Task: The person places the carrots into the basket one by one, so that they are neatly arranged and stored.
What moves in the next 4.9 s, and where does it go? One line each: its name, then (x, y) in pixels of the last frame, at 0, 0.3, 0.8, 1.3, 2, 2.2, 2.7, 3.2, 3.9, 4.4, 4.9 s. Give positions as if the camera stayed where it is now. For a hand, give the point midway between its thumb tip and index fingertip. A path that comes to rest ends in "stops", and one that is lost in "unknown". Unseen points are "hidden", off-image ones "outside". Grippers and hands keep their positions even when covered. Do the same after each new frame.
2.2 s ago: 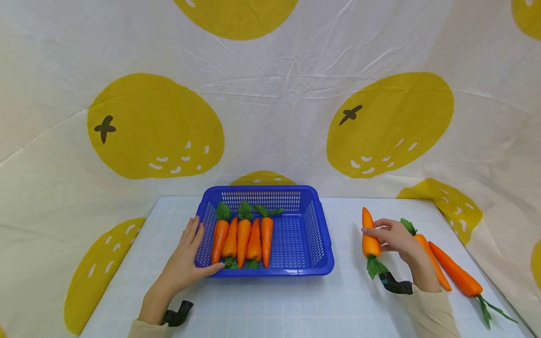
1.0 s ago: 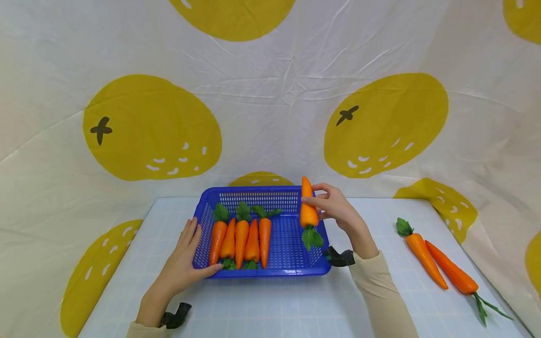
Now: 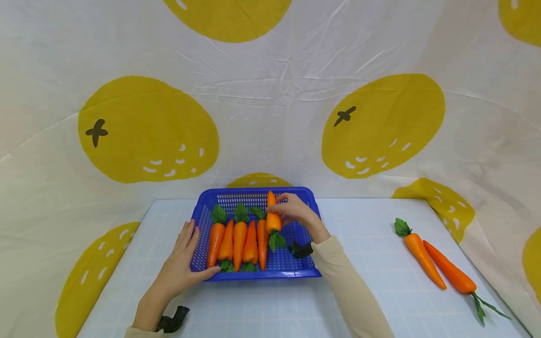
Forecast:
orange toy carrot with green leaves: (273, 216) (274, 221) (279, 236) (276, 240) (275, 245) stops
right hand: (269, 208) (270, 215) (273, 228) (271, 233) (269, 238) (268, 238) (269, 227) (269, 219) (289, 192) (340, 199) (389, 212)

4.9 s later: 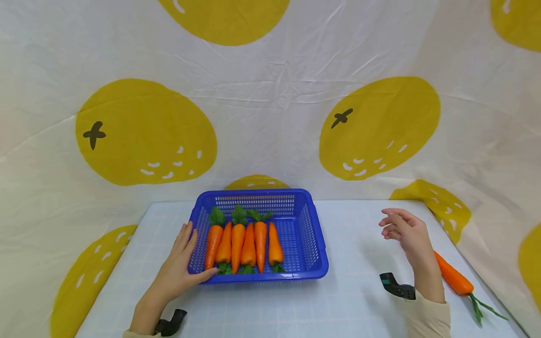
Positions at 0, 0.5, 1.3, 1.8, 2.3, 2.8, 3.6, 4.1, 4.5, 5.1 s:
orange toy carrot with green leaves: (420, 259) (420, 259) (417, 258) (411, 261) (404, 261) (393, 258) (379, 240) (370, 233) (356, 220) (328, 200)
right hand: (386, 213) (414, 225) (413, 237) (405, 242) (395, 243) (390, 238) (384, 222) (375, 212) (360, 199) (329, 180)

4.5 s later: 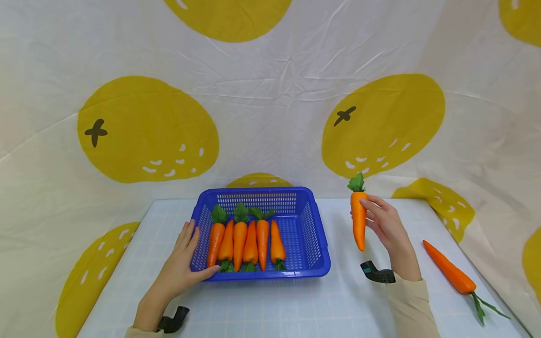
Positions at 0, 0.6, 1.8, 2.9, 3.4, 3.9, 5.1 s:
orange toy carrot with green leaves: (358, 219) (331, 199) (278, 216) (284, 236) stops
right hand: (362, 198) (331, 179) (274, 200) (280, 221) (280, 224) (280, 225) (287, 200)

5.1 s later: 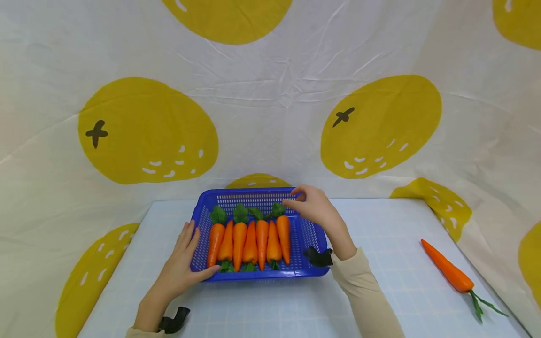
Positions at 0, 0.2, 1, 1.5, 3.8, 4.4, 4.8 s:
red-orange toy carrot with broad leaves: (449, 269) (449, 269) (449, 269) (449, 269) hidden (419, 240) (413, 231)
right hand: (286, 200) (296, 197) (398, 202) (447, 217) unknown

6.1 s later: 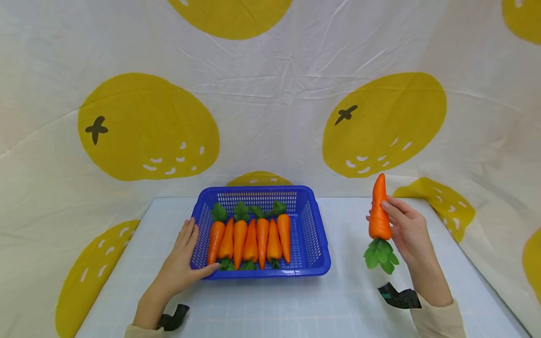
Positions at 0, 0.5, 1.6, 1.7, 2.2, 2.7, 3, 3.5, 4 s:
red-orange toy carrot with broad leaves: (380, 209) (348, 197) (294, 203) (293, 205) (292, 220) (297, 234) stops
right hand: (384, 199) (349, 184) (291, 192) (289, 194) (289, 210) (289, 221) (289, 225) (290, 223) (295, 219)

